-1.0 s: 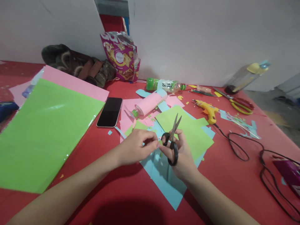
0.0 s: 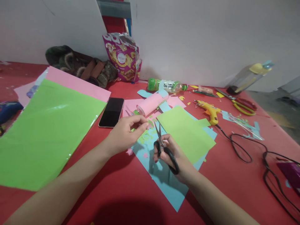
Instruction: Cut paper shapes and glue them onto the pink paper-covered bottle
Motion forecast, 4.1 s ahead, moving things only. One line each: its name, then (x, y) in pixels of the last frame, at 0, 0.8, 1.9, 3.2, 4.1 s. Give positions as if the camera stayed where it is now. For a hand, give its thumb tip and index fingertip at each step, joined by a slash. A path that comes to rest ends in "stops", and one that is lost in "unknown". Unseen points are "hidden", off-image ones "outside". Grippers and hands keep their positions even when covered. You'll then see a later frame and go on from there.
black-handled scissors: (161, 144) (160, 148) (159, 151) (162, 146) (162, 147)
small pink and green paper piece: (150, 126) (154, 132) (151, 135) (155, 133) (158, 134)
left hand: (151, 125)/(148, 132) (152, 133)/(151, 139) (150, 135)/(145, 142) (154, 133)/(152, 141) (158, 134)/(156, 144)
right hand: (161, 153)/(161, 143) (159, 158)/(160, 145) (160, 161)/(158, 149) (166, 156)/(160, 147) (165, 157)/(160, 147)

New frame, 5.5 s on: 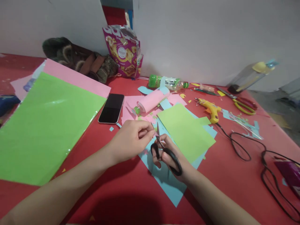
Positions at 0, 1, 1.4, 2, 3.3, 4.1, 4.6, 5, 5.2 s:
black-handled scissors: (161, 144) (163, 145) (162, 145) (162, 145) (162, 145) (163, 143) (181, 136) (174, 138) (179, 135)
small pink and green paper piece: (156, 131) (160, 132) (160, 132) (160, 132) (160, 133) (160, 134) (163, 142) (160, 144) (163, 140)
left hand: (154, 132)/(150, 141) (160, 132)/(155, 142) (160, 132)/(156, 143) (159, 132)/(154, 144) (160, 133)/(156, 144) (159, 132)/(156, 143) (161, 143)/(155, 151) (157, 141)/(153, 148) (161, 138)/(157, 147)
right hand: (164, 154)/(160, 145) (163, 155)/(162, 145) (162, 154)/(162, 145) (161, 156)/(161, 146) (161, 155)/(161, 144) (160, 152)/(163, 142) (165, 142)/(176, 131) (161, 146)/(171, 134) (164, 141)/(176, 131)

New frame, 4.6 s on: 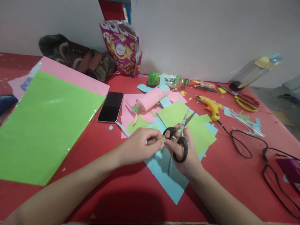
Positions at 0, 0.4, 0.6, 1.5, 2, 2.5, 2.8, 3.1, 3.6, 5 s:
black-handled scissors: (180, 134) (174, 136) (179, 134) (180, 134) (173, 136) (173, 136) (178, 134) (179, 134) (180, 134) (161, 143)
small pink and green paper piece: (163, 141) (160, 142) (163, 139) (164, 139) (160, 144) (160, 143) (163, 139) (164, 139) (164, 139) (157, 128)
left hand: (161, 141)/(155, 149) (157, 139)/(153, 147) (161, 136)/(157, 145) (165, 138)/(159, 148) (159, 143)/(154, 152) (158, 145)/(156, 150) (164, 141)/(158, 149) (165, 140)/(160, 148) (164, 139)/(161, 147) (156, 128)/(154, 136)
right hand: (165, 140)/(176, 129) (160, 145)/(171, 132) (164, 139)/(176, 129) (165, 139)/(178, 129) (159, 145)/(172, 132) (160, 143)/(172, 132) (163, 140)/(177, 132) (165, 139)/(179, 131) (165, 139)/(178, 130) (159, 153)/(159, 141)

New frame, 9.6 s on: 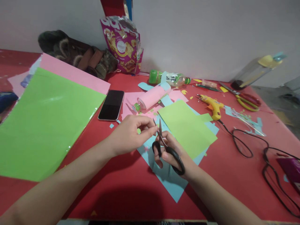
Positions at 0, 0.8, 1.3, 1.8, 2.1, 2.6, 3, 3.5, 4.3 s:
black-handled scissors: (163, 143) (163, 143) (165, 139) (181, 136) (182, 135) (177, 136) (178, 135) (171, 137) (164, 144)
small pink and green paper piece: (157, 128) (157, 127) (156, 123) (165, 138) (164, 138) (164, 140) (164, 138) (156, 125) (157, 128)
left hand: (158, 129)/(153, 136) (158, 127)/(151, 136) (158, 124)/(152, 133) (165, 137)/(161, 147) (164, 136)/(162, 145) (163, 139)/(159, 147) (163, 139)/(159, 146) (155, 124)/(151, 132) (157, 128)/(153, 136)
right hand: (163, 154)/(160, 143) (162, 153)/(160, 142) (163, 143)/(164, 135) (165, 138)/(177, 129) (165, 138)/(178, 129) (163, 140)/(175, 130) (162, 142)/(175, 130) (160, 141)/(168, 134) (155, 151)/(160, 141)

